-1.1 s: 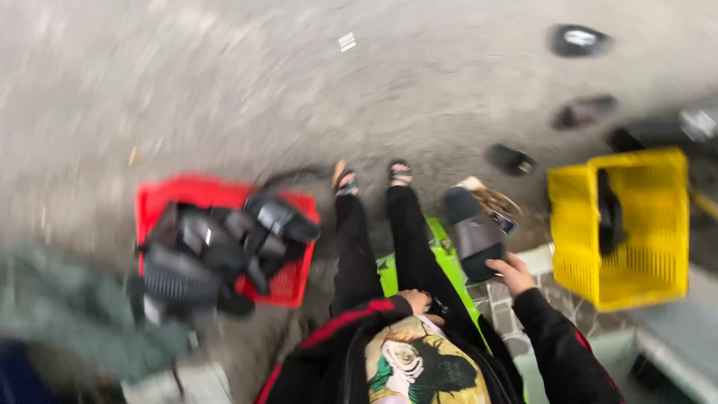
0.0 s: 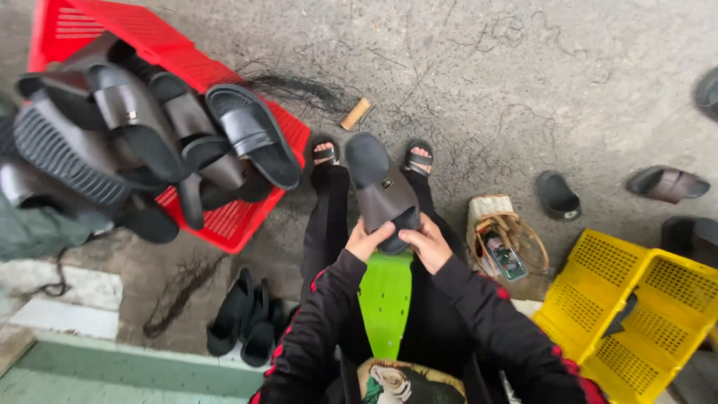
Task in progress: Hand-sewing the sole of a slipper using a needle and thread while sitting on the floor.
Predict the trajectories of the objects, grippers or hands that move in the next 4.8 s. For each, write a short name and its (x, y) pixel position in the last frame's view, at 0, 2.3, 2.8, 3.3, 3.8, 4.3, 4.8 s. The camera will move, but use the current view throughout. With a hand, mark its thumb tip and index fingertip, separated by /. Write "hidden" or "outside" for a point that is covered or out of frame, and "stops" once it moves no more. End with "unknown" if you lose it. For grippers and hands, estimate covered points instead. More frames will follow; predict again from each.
brown-strap slipper with black sole: (381, 193) (351, 246) (350, 273) (350, 301) (368, 277) (339, 248) (359, 267)
left hand: (396, 222)/(378, 208) (341, 272)/(355, 258) unknown
right hand: (394, 234)/(399, 220) (409, 144)/(410, 127) (601, 371)/(633, 379) (508, 303)/(501, 308) (471, 287)/(477, 285) (456, 264)/(454, 261) (511, 256)/(508, 256)

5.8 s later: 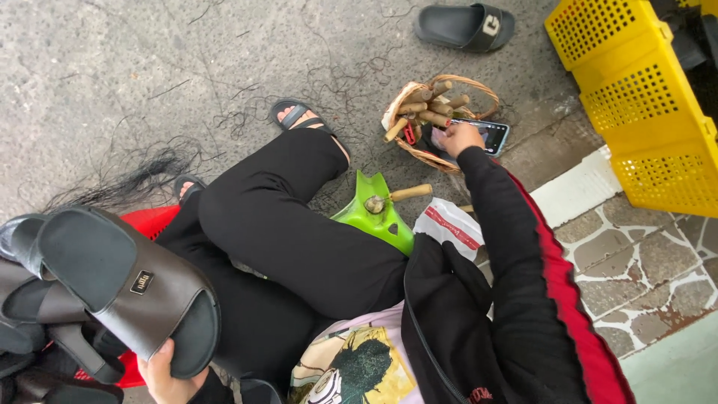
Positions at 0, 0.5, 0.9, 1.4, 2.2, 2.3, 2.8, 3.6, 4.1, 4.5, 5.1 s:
brown-strap slipper with black sole: (130, 290) (129, 287) (125, 292) (123, 294) (126, 295) (120, 295) (120, 300) (194, 271) (205, 309) (229, 286) (229, 285)
wooden-handled sewing awl: (409, 193) (409, 193) (409, 193) (409, 193) (409, 193) (409, 193) (409, 193) (352, 263) (294, 333) (329, 302) (318, 321)
black sewing thread: hidden hidden hidden hidden hidden hidden hidden hidden (163, 344) (214, 336) (215, 336)
left hand: (165, 343)/(154, 330) (166, 343)/(153, 322) (167, 345)/(144, 339) (165, 347)/(144, 335) (164, 351)/(150, 335) (163, 353)/(149, 335) (163, 353)/(148, 338) (229, 333)/(207, 316) (252, 393)/(202, 363) (287, 376)/(236, 335) (295, 365)/(235, 334)
right hand: (436, 136)/(445, 142) (423, 141)/(432, 142) (424, 145)/(431, 144) (410, 146)/(416, 148) (397, 134)/(404, 138) (397, 131)/(411, 138) (397, 132)/(411, 136) (436, 195)/(435, 190) (251, 350)/(243, 340) (296, 339)/(287, 323) (300, 352)/(265, 365)

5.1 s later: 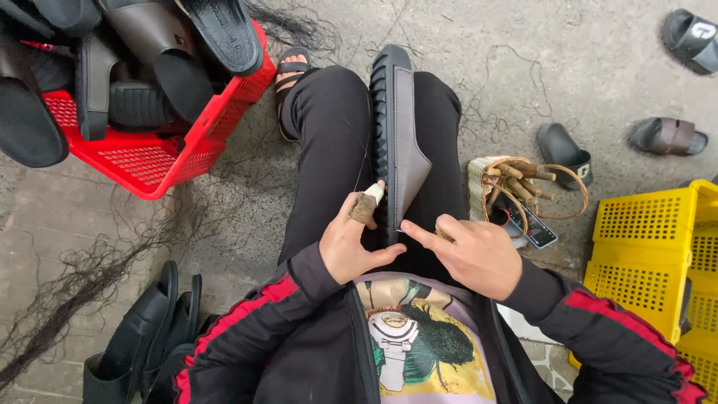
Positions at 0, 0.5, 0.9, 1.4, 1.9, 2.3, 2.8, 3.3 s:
brown-strap slipper with black sole: (397, 146) (401, 133) (395, 159) stops
wooden-handled sewing awl: (442, 232) (424, 226) (406, 234) (406, 253) (406, 245) (421, 245) (423, 247) (561, 180)
black sewing thread: (361, 171) (365, 160) (346, 188) (307, 248) (299, 245) (371, 242) (381, 241) (435, 233)
left hand: (405, 249)/(382, 183) (410, 239)/(390, 187) outside (352, 381)/(389, 337) (332, 316)/(339, 305) (368, 248)/(367, 235) (386, 250)/(381, 247) (388, 244)/(385, 220)
right hand: (432, 239)/(401, 225) (427, 234)/(402, 212) (403, 248)/(401, 230) (384, 305)/(387, 309) (401, 254)/(391, 241) (417, 253)/(411, 234) (415, 250)/(405, 235) (578, 201)/(569, 172)

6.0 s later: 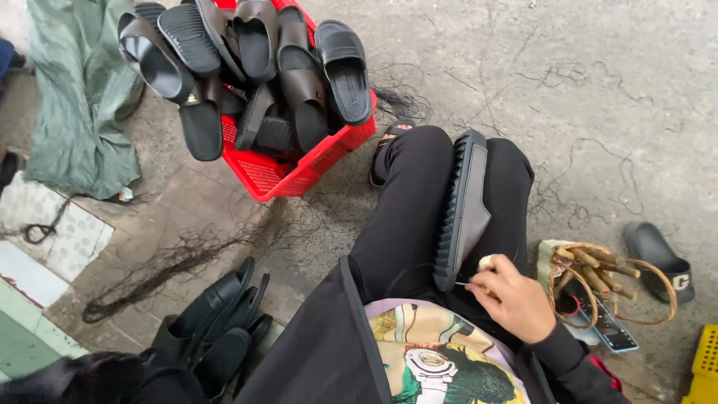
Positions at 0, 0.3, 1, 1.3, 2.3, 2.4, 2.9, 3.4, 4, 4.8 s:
brown-strap slipper with black sole: (463, 210) (463, 210) (463, 210) (463, 210) (464, 203) (464, 203) (463, 215) (465, 224) (458, 223) (458, 223)
wooden-handled sewing awl: (480, 288) (553, 279) outside (611, 281) (487, 277) (488, 276) (473, 290) (478, 312) (474, 304) (461, 301)
black sewing thread: (432, 281) (450, 278) (496, 270) (477, 261) (489, 253) (491, 251) (375, 246) (480, 280) (349, 251) (431, 291)
right hand: (474, 285)/(475, 284) (537, 266)/(534, 269) outside (589, 282)/(571, 269) (487, 285)/(458, 260) (486, 286)/(459, 262) (460, 299)/(449, 274) (475, 318)/(455, 294) (460, 308)/(460, 292) (459, 311)/(453, 293)

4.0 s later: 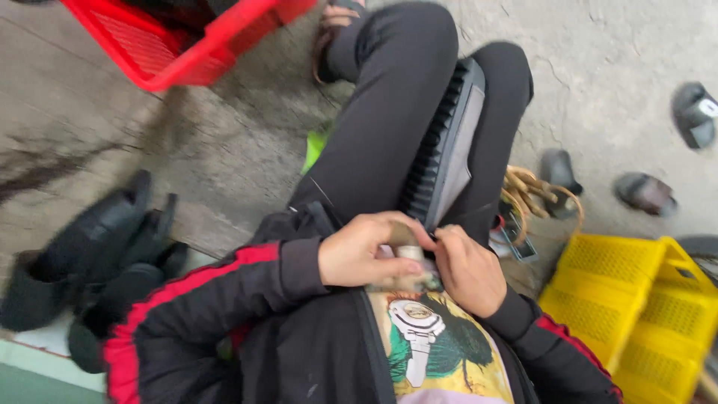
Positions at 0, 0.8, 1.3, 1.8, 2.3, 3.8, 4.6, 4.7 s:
brown-strap slipper with black sole: (449, 146) (449, 146) (449, 146) (449, 146) (437, 159) (445, 161) stops
wooden-handled sewing awl: (449, 245) (444, 246) (470, 262) (487, 269) (587, 239) (468, 242) (439, 249) (438, 247)
black sewing thread: (317, 189) (408, 232) (428, 229) (450, 225) (473, 221) (364, 157) (332, 183) (332, 187)
left hand: (420, 272)/(414, 259) (405, 250)/(404, 241) (421, 259)/(430, 253) (454, 284)/(444, 276) (421, 258)/(399, 219) (425, 245)/(426, 194) (409, 242)/(418, 234) (407, 239)/(410, 224)
right hand: (433, 249)/(436, 232) (439, 255)/(437, 238) (459, 278)/(453, 241) (456, 278)/(463, 238) (479, 263)/(490, 219) (467, 248)/(439, 229) (424, 253)/(431, 235) (427, 253)/(432, 236)

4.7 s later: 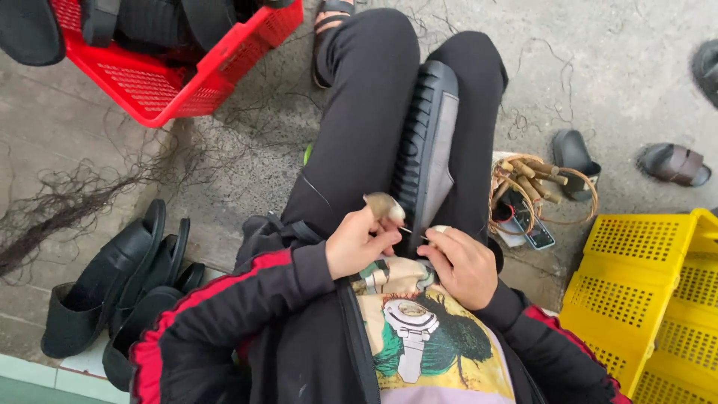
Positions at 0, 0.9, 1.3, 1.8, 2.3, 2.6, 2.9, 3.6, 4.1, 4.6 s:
wooden-handled sewing awl: (432, 240) (454, 261) (464, 272) (457, 227) (459, 234) (439, 229) (442, 235) (455, 235) (447, 235) (483, 232)
black sewing thread: (320, 193) (463, 252) (430, 253) (392, 173) (331, 155) (329, 154) (331, 168) (338, 203) (333, 203) (452, 219)
left hand: (399, 235)/(401, 221) (415, 270)/(393, 255) (421, 237)/(422, 240) (362, 84)/(350, 104) (416, 238)/(408, 197) (424, 235)/(412, 196) (409, 253)/(409, 246) (424, 242)/(416, 245) (414, 239)/(406, 245) (412, 242)/(381, 231)
right hand: (422, 247)/(424, 230) (677, 261)/(654, 238) (444, 273)/(440, 248) (447, 242)/(434, 215) (461, 240)/(429, 219) (439, 242)/(424, 219) (427, 245)/(429, 222) (464, 246)/(447, 235) (459, 245)/(447, 229) (489, 252)/(482, 210)

